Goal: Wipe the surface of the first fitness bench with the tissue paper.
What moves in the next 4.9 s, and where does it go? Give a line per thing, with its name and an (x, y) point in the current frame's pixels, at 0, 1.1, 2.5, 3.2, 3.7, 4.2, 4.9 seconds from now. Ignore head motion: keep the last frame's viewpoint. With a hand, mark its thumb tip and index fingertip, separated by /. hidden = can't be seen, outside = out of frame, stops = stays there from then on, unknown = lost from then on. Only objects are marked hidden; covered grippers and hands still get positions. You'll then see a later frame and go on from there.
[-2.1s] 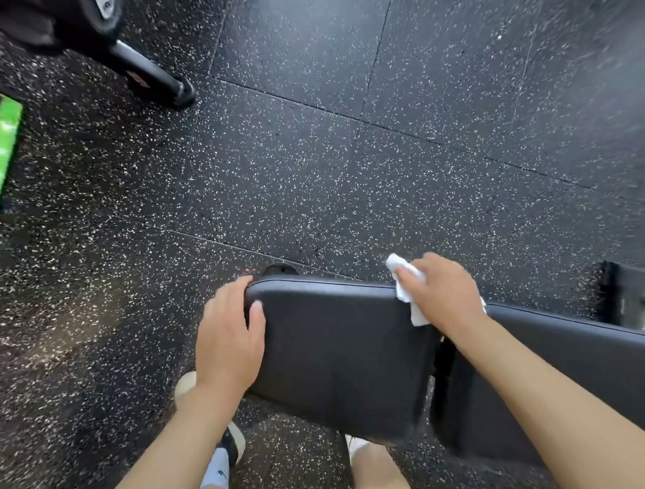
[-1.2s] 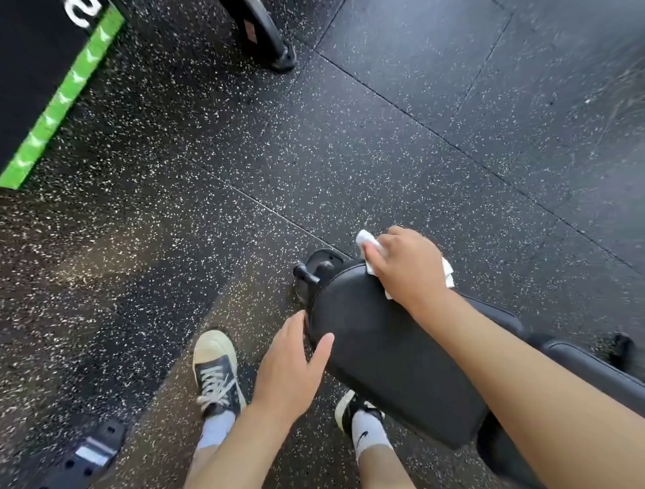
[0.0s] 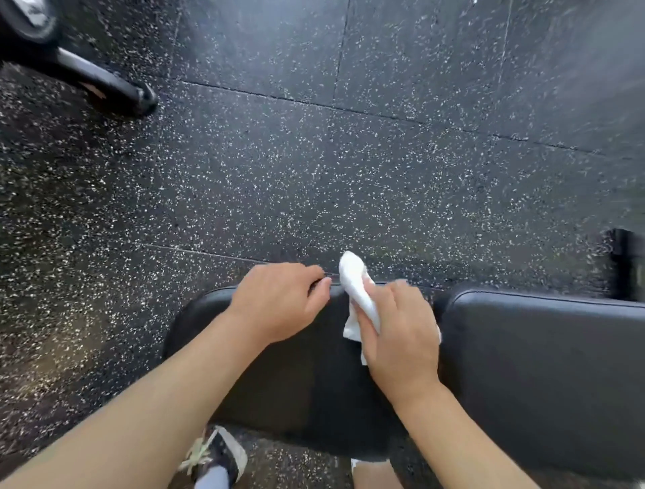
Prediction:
white tissue paper: (361, 300) (393, 332) (317, 444) (281, 440) (348, 466) (376, 435) (396, 389)
left hand: (324, 279)/(304, 293) (329, 327)/(361, 290) (337, 366)/(381, 349) (337, 368)/(382, 350) (336, 364)/(381, 348) stops
right hand: (363, 299)/(371, 289) (397, 335)/(416, 322) (313, 448)/(341, 454) (275, 438)/(311, 448) (350, 469)/(352, 458) (374, 438)/(394, 434) (399, 393)/(413, 378)

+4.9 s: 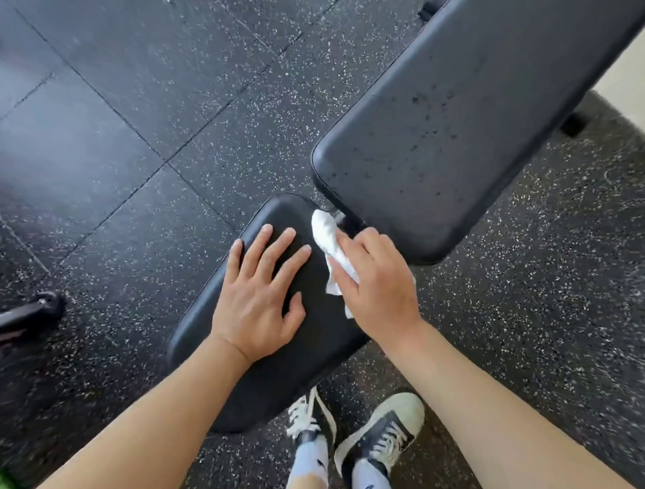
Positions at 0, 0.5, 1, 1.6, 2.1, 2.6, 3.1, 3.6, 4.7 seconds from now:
white tissue paper: (338, 257) (311, 240) (411, 245) (319, 159) (358, 149) (408, 206) (363, 183) (397, 201) (481, 164)
left hand: (295, 291)/(301, 246) (296, 295)/(296, 247) (300, 215)/(296, 196) (298, 208)/(289, 193) (298, 207)/(290, 193) (298, 209)/(289, 195) (299, 209)/(292, 193) (324, 207)/(338, 179) (374, 185)/(346, 147)
right hand: (339, 256)/(342, 238) (307, 235)/(313, 213) (416, 250)/(406, 220) (315, 154)/(311, 145) (351, 139)/(347, 126) (408, 198)/(393, 179) (363, 179)/(355, 155) (396, 198)/(393, 167) (488, 158)/(481, 134)

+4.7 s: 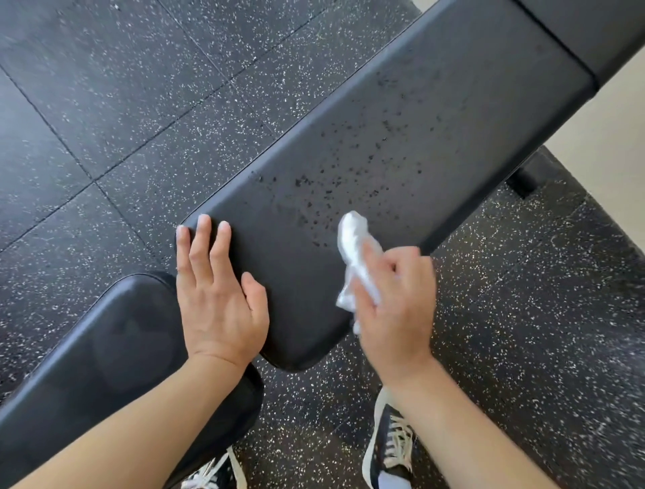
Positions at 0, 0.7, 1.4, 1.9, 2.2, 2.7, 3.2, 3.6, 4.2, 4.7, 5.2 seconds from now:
white tissue paper: (360, 267) (329, 273) (321, 265) (311, 266) (261, 178) (346, 260) (254, 248) (291, 235) (251, 237) (293, 295) (290, 279)
left hand: (243, 275)/(216, 228) (225, 279)/(216, 227) (225, 278)/(215, 227) (225, 277)/(217, 226) (225, 278)/(216, 226) (224, 278)/(216, 225) (224, 276)/(215, 223) (215, 276)/(213, 222) (195, 278)/(183, 221) (204, 280)/(206, 227) (219, 273)/(221, 225)
right hand: (367, 262)/(364, 233) (336, 273)/(327, 246) (311, 263)/(324, 259) (296, 261)/(315, 262) (242, 164)/(267, 170) (335, 254)/(352, 258) (239, 240)/(260, 245) (275, 220)/(296, 231) (233, 221)/(258, 227) (279, 285)/(297, 283) (278, 267)/(297, 269)

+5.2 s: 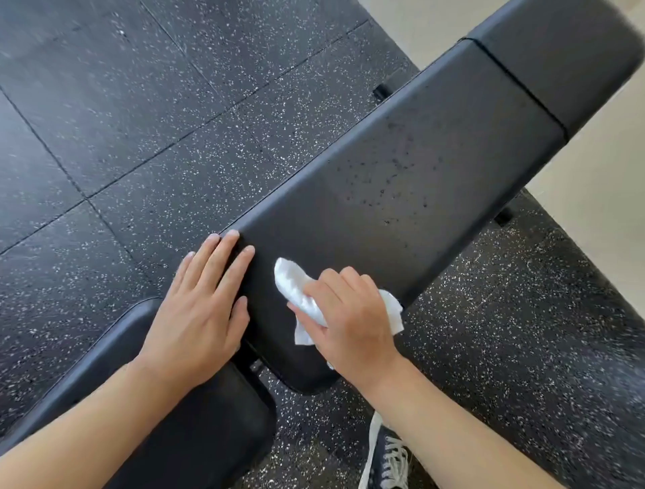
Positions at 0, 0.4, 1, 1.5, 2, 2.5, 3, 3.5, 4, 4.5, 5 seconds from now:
white tissue paper: (310, 302) (427, 239) (414, 227) (435, 239) (342, 203) (397, 270) (289, 155) (301, 170) (359, 127) (377, 122) (290, 182)
left hand: (242, 297)/(243, 250) (299, 247)/(278, 210) (302, 246)/(280, 208) (300, 245)/(280, 206) (299, 246)/(281, 207) (298, 246)/(279, 207) (299, 247)/(279, 208) (300, 248)/(279, 213) (299, 248)/(278, 213) (299, 249)/(277, 212) (299, 247)/(273, 210)
right hand: (300, 291)/(316, 293) (419, 233)/(428, 243) (407, 220)/(422, 223) (427, 230)/(439, 235) (326, 188)/(343, 190) (388, 264)/(399, 265) (265, 147)/(286, 150) (286, 161)/(301, 160) (344, 114)/(356, 118) (360, 113)/(372, 119) (277, 180)/(293, 177)

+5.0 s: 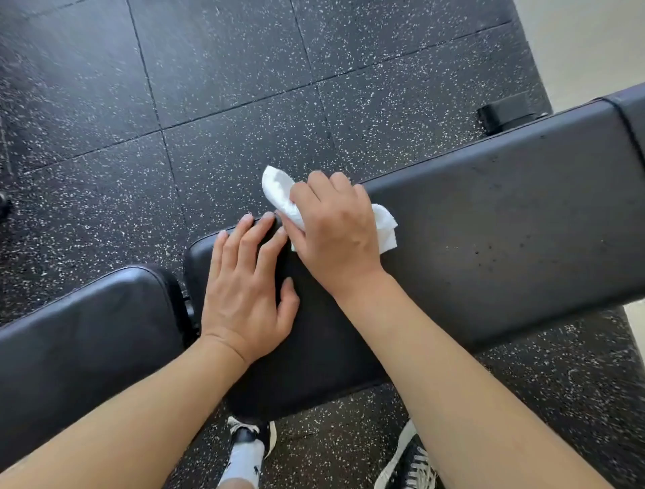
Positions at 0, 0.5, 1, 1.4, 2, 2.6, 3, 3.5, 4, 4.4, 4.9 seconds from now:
white tissue paper: (302, 210) (421, 268) (402, 343) (364, 175) (435, 217) (308, 189) (422, 164) (384, 175) (195, 241) (236, 229) (308, 249)
left hand: (287, 279)/(278, 229) (287, 278)/(277, 229) (288, 278)/(276, 232) (287, 278)/(276, 231) (286, 277)/(276, 231) (289, 275)/(275, 231) (288, 278)/(277, 231) (280, 281)/(281, 235) (157, 300)/(160, 276) (153, 293)/(158, 269) (190, 302)/(184, 268)
right hand: (290, 204)/(307, 206) (407, 252)/(430, 262) (397, 335)/(417, 347) (351, 154)/(365, 151) (429, 200)/(448, 211) (283, 182)/(268, 176) (411, 141)/(430, 146) (364, 156)/(390, 177) (165, 245)/(182, 251) (223, 208)/(245, 219) (296, 240)/(321, 242)

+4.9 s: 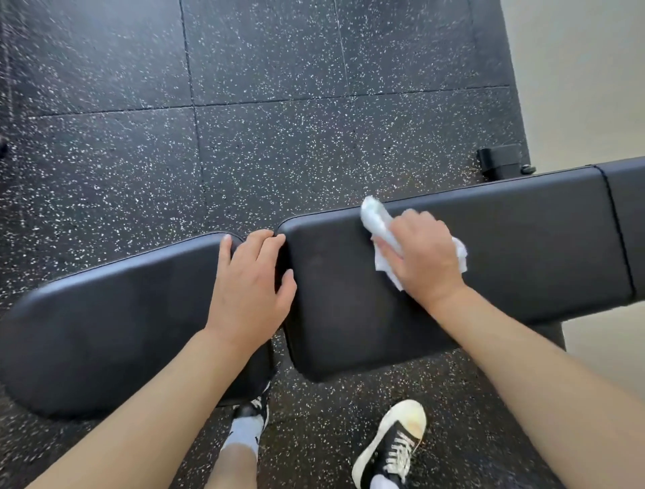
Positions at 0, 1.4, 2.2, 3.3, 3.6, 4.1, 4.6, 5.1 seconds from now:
white tissue paper: (388, 240) (450, 293) (584, 303) (529, 304) (555, 267) (540, 320) (501, 184) (535, 234)
left hand: (284, 270)/(275, 241) (368, 282)/(381, 254) (477, 257)/(488, 221) (473, 255)/(483, 218) (474, 255)/(485, 218) (475, 255)/(484, 220) (472, 255)/(476, 224) (470, 256)/(475, 224)
right hand: (380, 231)/(399, 236) (446, 287)/(458, 288) (588, 297)/(584, 311) (532, 299)/(537, 305) (551, 262)/(561, 267) (539, 309)/(547, 324) (499, 170)/(503, 175) (532, 220)/(538, 224)

